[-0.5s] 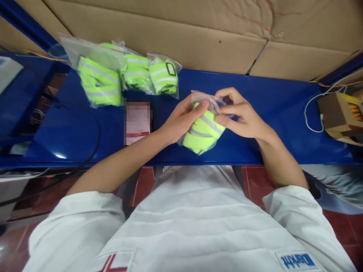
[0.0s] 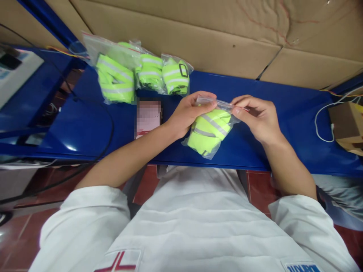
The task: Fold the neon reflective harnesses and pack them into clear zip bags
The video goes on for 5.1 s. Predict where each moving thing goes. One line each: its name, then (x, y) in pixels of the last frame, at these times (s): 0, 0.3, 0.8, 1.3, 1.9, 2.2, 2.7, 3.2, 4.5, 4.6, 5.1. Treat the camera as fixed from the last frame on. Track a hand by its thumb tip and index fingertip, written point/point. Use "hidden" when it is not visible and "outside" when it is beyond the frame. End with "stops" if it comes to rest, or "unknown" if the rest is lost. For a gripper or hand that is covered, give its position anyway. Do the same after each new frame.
neon harness in small zip bag: (210, 130) (218, 127) (217, 147) (215, 141) (216, 141) (214, 142) (214, 141) (211, 141) (212, 131) (213, 128) (220, 124)
left hand: (220, 104)/(215, 100) (223, 102)/(222, 107) (234, 129)/(228, 138) (225, 112)/(219, 118) (222, 109)/(217, 114) (220, 109)/(216, 114) (224, 113)/(218, 116) (223, 112)/(220, 115) (222, 109)/(215, 108) (222, 106)/(213, 105) (220, 104)/(214, 101)
right hand: (231, 111)/(232, 115) (244, 98)/(245, 103) (228, 118)/(232, 124) (227, 122)/(226, 118) (222, 122)/(224, 119) (220, 122)/(223, 119) (221, 123)/(223, 119) (219, 124)/(223, 122) (230, 123)/(230, 120) (232, 122)/(234, 121) (236, 117)/(238, 115)

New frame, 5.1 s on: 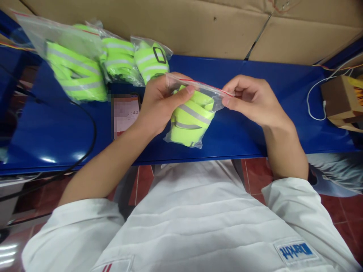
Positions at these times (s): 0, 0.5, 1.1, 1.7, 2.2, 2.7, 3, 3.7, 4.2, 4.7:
neon harness in small zip bag: (192, 114) (194, 120) (196, 127) (196, 130) (226, 82) (275, 76) stops
neon reflective harness with black buckle: (151, 62) (151, 62) (151, 62) (151, 62) (151, 62) (173, 58) (199, 80) (194, 83) (197, 89) (194, 88)
clear zip bag: (151, 60) (151, 60) (151, 60) (151, 60) (151, 60) (176, 55) (199, 78) (199, 82) (200, 88) (197, 88)
left hand: (199, 90)/(194, 87) (204, 93)/(198, 92) (207, 98)/(201, 101) (201, 91)/(203, 108) (197, 86)/(190, 53) (174, 73)/(177, 62) (190, 90)/(205, 85) (210, 105)/(212, 99) (197, 122)/(206, 110) (132, 139)/(125, 110)
right hand: (220, 103)/(225, 102) (214, 103)/(220, 102) (207, 107)/(213, 105) (207, 106)/(212, 105) (239, 73)/(240, 77) (273, 40)/(270, 35) (218, 56)/(214, 75) (221, 66)/(224, 79) (220, 72)/(225, 84) (218, 73)/(222, 84)

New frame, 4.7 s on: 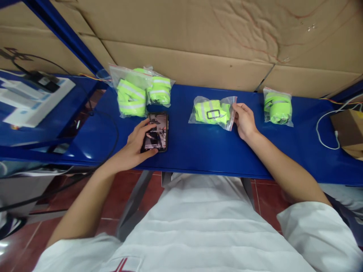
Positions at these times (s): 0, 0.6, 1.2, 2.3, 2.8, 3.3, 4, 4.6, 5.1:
neon reflective harness with black buckle: (212, 112) (211, 112) (211, 113) (209, 113) (210, 112) (209, 113) (209, 113) (230, 107) (222, 112)
clear zip bag: (214, 112) (213, 112) (212, 112) (211, 112) (211, 112) (211, 112) (210, 112) (230, 108) (224, 110)
black smartphone: (156, 132) (156, 132) (157, 133) (158, 132) (158, 133) (158, 132) (138, 133) (135, 134) (135, 134)
neon harness in large zip bag: (131, 94) (131, 94) (131, 94) (131, 94) (131, 94) (131, 94) (124, 96) stops
left hand: (157, 147)/(156, 125) (160, 144)/(154, 121) (157, 135)/(152, 120) (166, 149)/(167, 136) (170, 146)/(159, 126) (170, 145)/(150, 121) (149, 145)/(129, 124) (233, 129)/(224, 124) (215, 111)/(204, 124)
right hand: (232, 102)/(235, 110) (230, 102)/(233, 109) (230, 105)/(232, 110) (227, 103)/(231, 110) (226, 103)/(230, 110) (227, 103)/(231, 110) (226, 104)/(230, 110) (224, 117)/(225, 117) (239, 103)/(237, 101)

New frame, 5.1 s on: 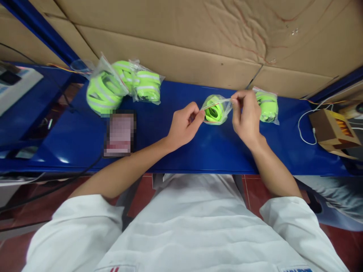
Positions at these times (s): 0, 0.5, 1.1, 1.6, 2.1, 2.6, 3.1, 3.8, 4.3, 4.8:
neon reflective harness with black buckle: (214, 110) (219, 106) (209, 110) (206, 110) (208, 113) (208, 112) (240, 90) (219, 108) (230, 125) (218, 129)
clear zip bag: (216, 109) (222, 106) (210, 109) (207, 109) (208, 113) (208, 111) (176, 83) (184, 94) stops
right hand: (231, 102)/(228, 100) (234, 96)/(229, 99) (218, 119)/(217, 105) (213, 120)/(213, 103) (211, 115)/(209, 109) (208, 119)/(207, 114) (244, 90)/(241, 89) (248, 94)/(238, 94) (284, 77)/(271, 68) (244, 95)/(261, 73)

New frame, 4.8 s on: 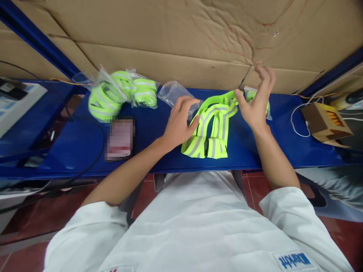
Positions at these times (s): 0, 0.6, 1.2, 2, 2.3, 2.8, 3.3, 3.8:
neon reflective harness with black buckle: (212, 127) (224, 99) (229, 94) stops
clear zip bag: (175, 95) (175, 95) (270, 66) outside (285, 105) stops
neon reflective harness: (145, 92) (143, 89) (193, 71) (184, 78) (196, 93) (202, 107) (197, 106) (202, 104)
clear zip bag: (146, 92) (143, 87) (199, 59) (185, 73) (196, 90) (205, 101) (199, 103) (208, 108)
left hand: (199, 116)/(199, 102) (175, 99)/(148, 80) (193, 103)/(195, 96) (183, 89)/(187, 84) (200, 105)/(191, 91) (203, 121)/(197, 95) (204, 119)/(202, 121) (209, 120)/(204, 125)
right hand: (234, 94)/(248, 73) (214, 117)/(205, 101) (209, 117)/(207, 94) (349, 73)/(343, 66) (295, 112)/(290, 110) (212, 105)/(211, 99) (211, 114)/(211, 113) (208, 119)/(207, 120)

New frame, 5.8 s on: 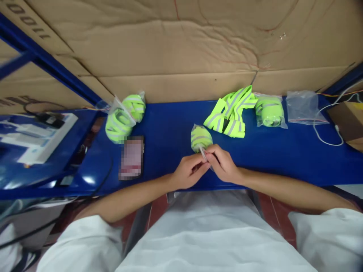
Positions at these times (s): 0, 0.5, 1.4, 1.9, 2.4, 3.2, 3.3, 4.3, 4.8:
neon reflective harness: (201, 138) (201, 142) (203, 137) (205, 135) (208, 128) (206, 129) (208, 135) stops
clear zip bag: (202, 141) (201, 141) (204, 147) (206, 141) (213, 128) (206, 132) (210, 137) (197, 123) hidden
left hand: (210, 163)/(205, 169) (208, 166)/(206, 170) (209, 161)/(200, 168) (197, 152)/(201, 154) (190, 131)/(197, 126) (187, 129)/(192, 118) (192, 133)/(199, 123) (175, 133)/(179, 112) (141, 116)/(119, 93)
right hand: (208, 154)/(207, 156) (206, 158)/(206, 160) (206, 156)/(219, 159) (214, 140)/(217, 132) (228, 117)/(229, 114) (213, 144)/(213, 123) (212, 148)/(213, 130) (226, 143)/(231, 109) unknown

